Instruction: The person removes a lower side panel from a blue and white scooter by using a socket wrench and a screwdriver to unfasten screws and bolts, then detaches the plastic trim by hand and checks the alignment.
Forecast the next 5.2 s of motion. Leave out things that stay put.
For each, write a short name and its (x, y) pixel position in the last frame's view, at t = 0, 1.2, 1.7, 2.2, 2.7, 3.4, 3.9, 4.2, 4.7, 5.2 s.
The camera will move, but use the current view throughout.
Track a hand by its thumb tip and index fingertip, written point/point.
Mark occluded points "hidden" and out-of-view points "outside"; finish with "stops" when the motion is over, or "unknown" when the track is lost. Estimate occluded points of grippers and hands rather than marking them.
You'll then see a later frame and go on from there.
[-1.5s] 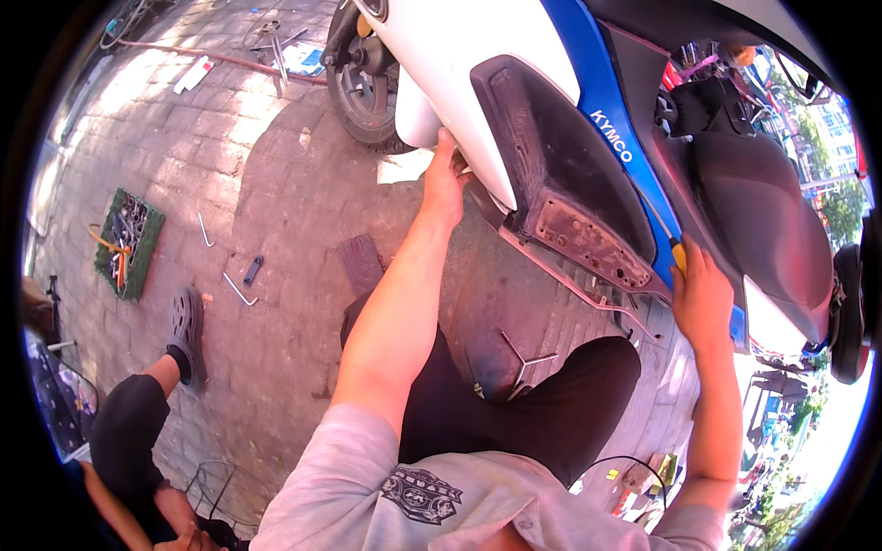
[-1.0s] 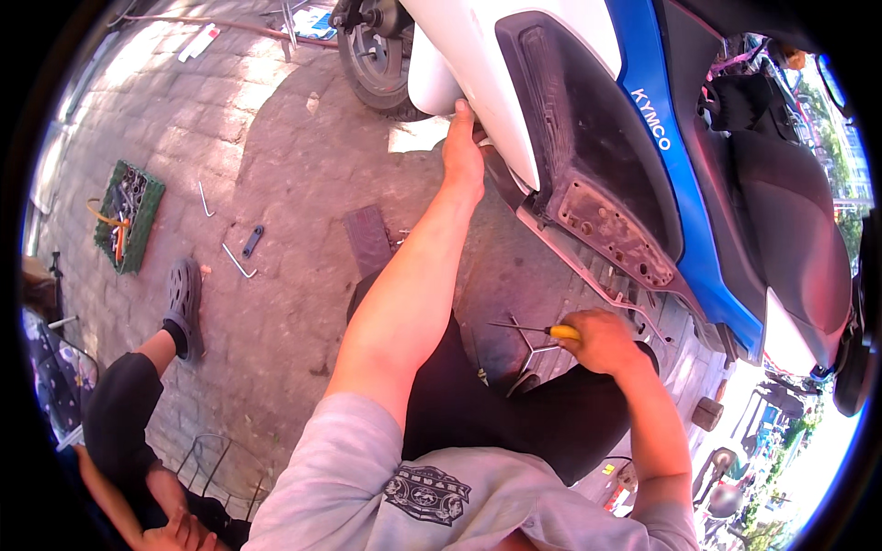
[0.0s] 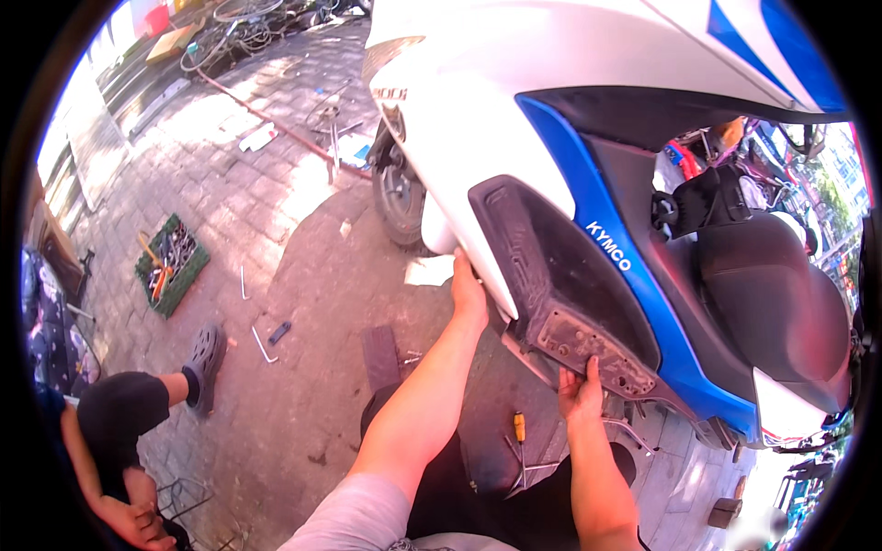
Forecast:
left hand: (451, 251)/(470, 244) (436, 230)/(455, 217) (493, 252)/(465, 224) (499, 257)/(466, 224) (484, 246)/(454, 220) (470, 240)/(438, 220) (467, 235)/(435, 219) (459, 231)/(435, 217) (461, 236)/(436, 224) (477, 252)/(450, 239)
right hand: (591, 355)/(582, 351) (587, 352)/(580, 350) (617, 365)/(605, 363) (632, 378)/(628, 382) (677, 393)/(668, 383) (680, 413)/(678, 406) (756, 433)/(749, 422) stops

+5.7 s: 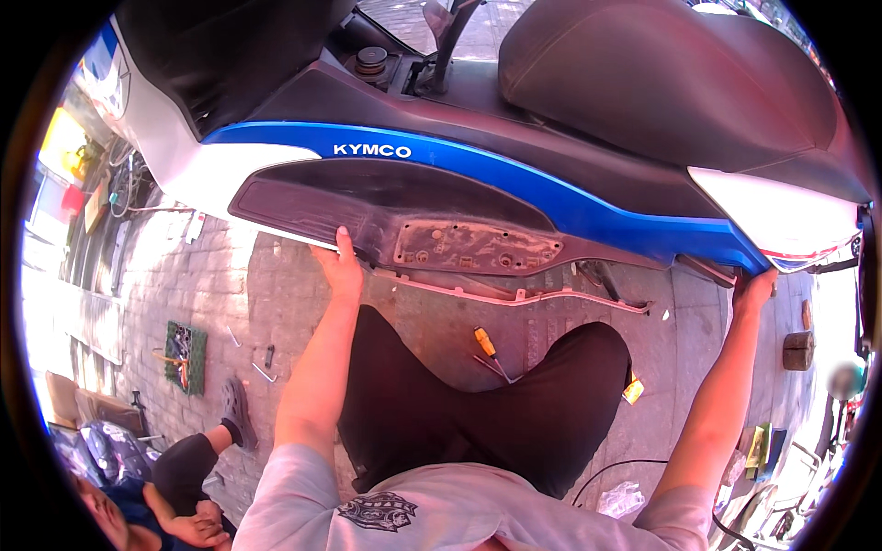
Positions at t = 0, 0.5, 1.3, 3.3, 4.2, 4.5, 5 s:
left hand: (342, 229)/(314, 228) (355, 237)/(314, 235) (344, 237)/(324, 231) (438, 225)/(435, 224) stops
right hand: (778, 262)/(767, 253) (777, 265)/(769, 255) (777, 262)/(762, 254) outside (519, 15)/outside (673, 179)/(677, 170) (654, 170)/(666, 153)

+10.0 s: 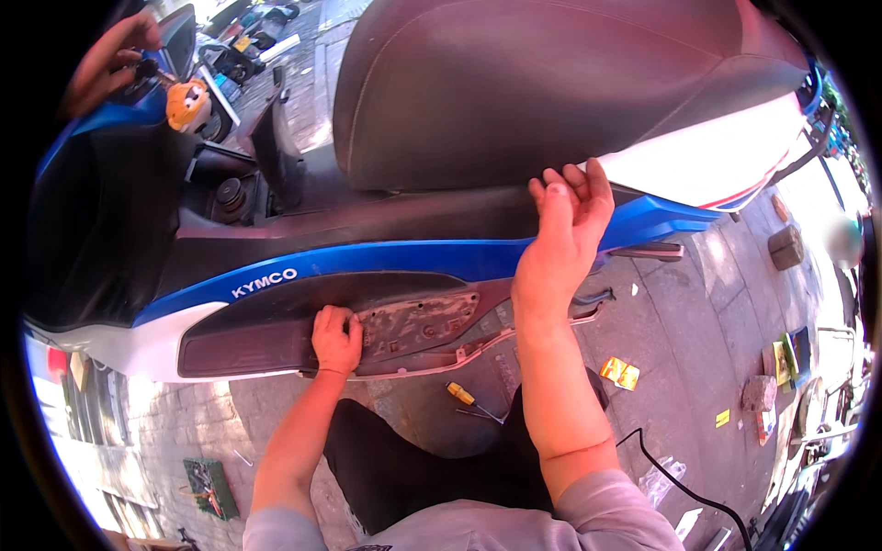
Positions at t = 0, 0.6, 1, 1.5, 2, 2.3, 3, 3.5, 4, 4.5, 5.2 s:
right hand: (556, 185)/(588, 163) (582, 141)/(603, 152) (555, 175)/(566, 161) (425, 269)/(427, 256) (412, 313)/(422, 301) (415, 303)/(421, 296) stops

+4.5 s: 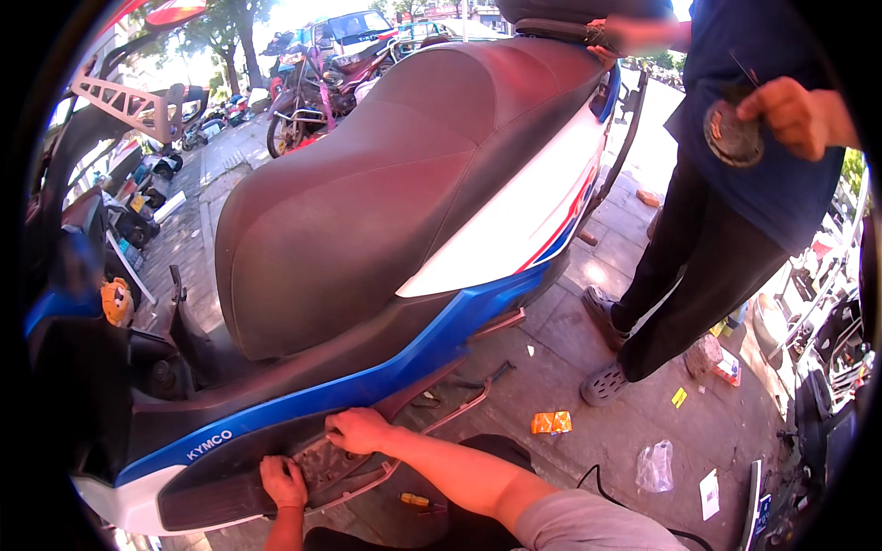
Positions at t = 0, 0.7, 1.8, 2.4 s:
right hand: (330, 438)/(335, 431) (327, 437)/(331, 431) (302, 444)/(302, 434) (302, 433)/(303, 432)

